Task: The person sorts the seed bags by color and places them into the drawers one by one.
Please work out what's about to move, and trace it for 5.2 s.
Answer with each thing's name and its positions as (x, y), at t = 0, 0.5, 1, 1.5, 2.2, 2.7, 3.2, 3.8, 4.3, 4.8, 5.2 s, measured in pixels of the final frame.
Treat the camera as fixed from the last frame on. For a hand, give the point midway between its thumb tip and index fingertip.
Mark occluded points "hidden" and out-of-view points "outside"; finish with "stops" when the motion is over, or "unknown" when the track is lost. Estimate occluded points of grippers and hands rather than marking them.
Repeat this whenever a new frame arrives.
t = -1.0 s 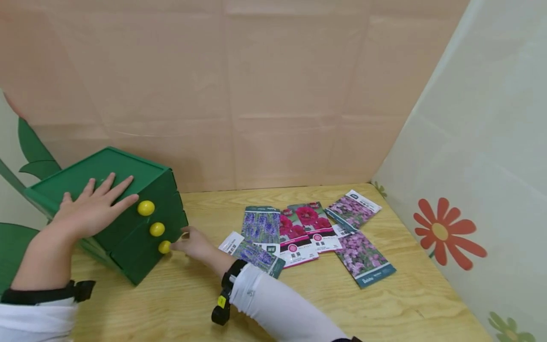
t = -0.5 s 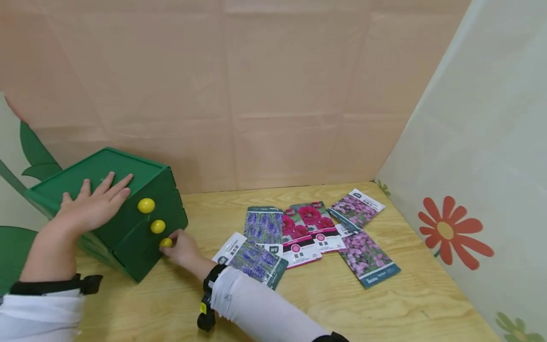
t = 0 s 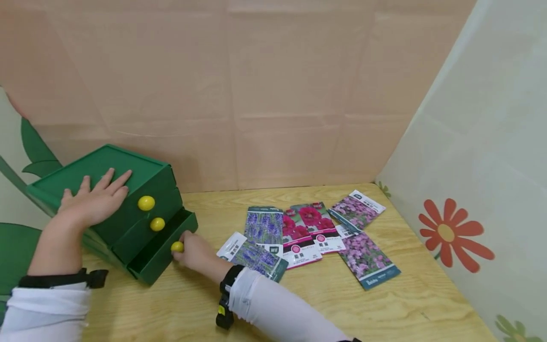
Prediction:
green bottom drawer with yellow knob: (166, 247) (172, 252) (178, 257) stops
lavender seed packet: (253, 259) (253, 259) (253, 259) (242, 272) (248, 268) (247, 268) (257, 258) (273, 240) (273, 225) (264, 232) (258, 238)
right hand: (191, 249) (212, 261) (222, 269) (246, 248) (269, 254) (271, 256) (278, 247) (295, 227) (300, 219) (288, 224) (282, 228)

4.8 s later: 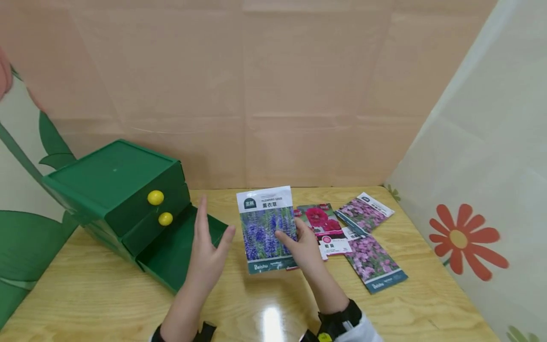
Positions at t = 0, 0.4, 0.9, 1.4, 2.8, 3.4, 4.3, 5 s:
lavender seed packet: (268, 230) (263, 234) (260, 238) (257, 240) (209, 244) (200, 240) (186, 242) (186, 242)
left hand: (232, 208) (248, 216) (261, 225) (260, 231) (203, 242) (197, 245) (185, 246) (177, 242)
right hand: (294, 224) (288, 228) (286, 227) (282, 228) (295, 219) (293, 226) (299, 225) (299, 234)

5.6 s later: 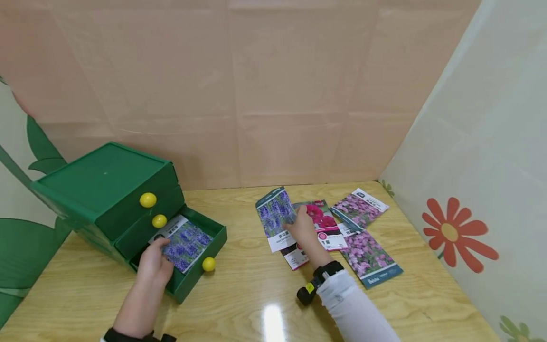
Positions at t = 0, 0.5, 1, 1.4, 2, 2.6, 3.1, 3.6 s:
lavender seed packet: (277, 219) (286, 212) (279, 212) (262, 228) (253, 238) (244, 246) (244, 248) (238, 250)
left hand: (178, 238) (184, 234) (209, 215) (233, 216) (241, 222) (243, 224) (242, 224) (232, 226)
right hand: (304, 219) (313, 209) (308, 211) (293, 226) (282, 235) (275, 240) (274, 239) (270, 245)

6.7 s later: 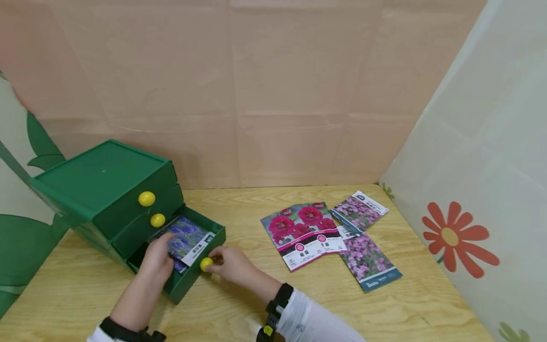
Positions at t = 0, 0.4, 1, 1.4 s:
left hand: (178, 235) (197, 222) (135, 145) (143, 145)

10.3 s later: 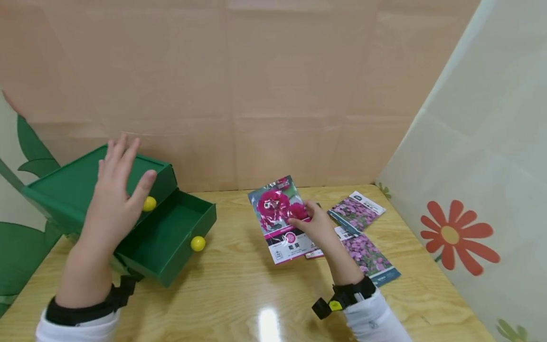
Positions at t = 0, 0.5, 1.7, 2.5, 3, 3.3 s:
red flower seed packet: (281, 219) (272, 227) (267, 232) (261, 240) (246, 232) (220, 229)
left hand: (161, 155) (229, 203) (266, 230) (264, 234) (246, 230) (219, 226)
right hand: (306, 211) (297, 219) (291, 219) (285, 224) (289, 222) (303, 215)

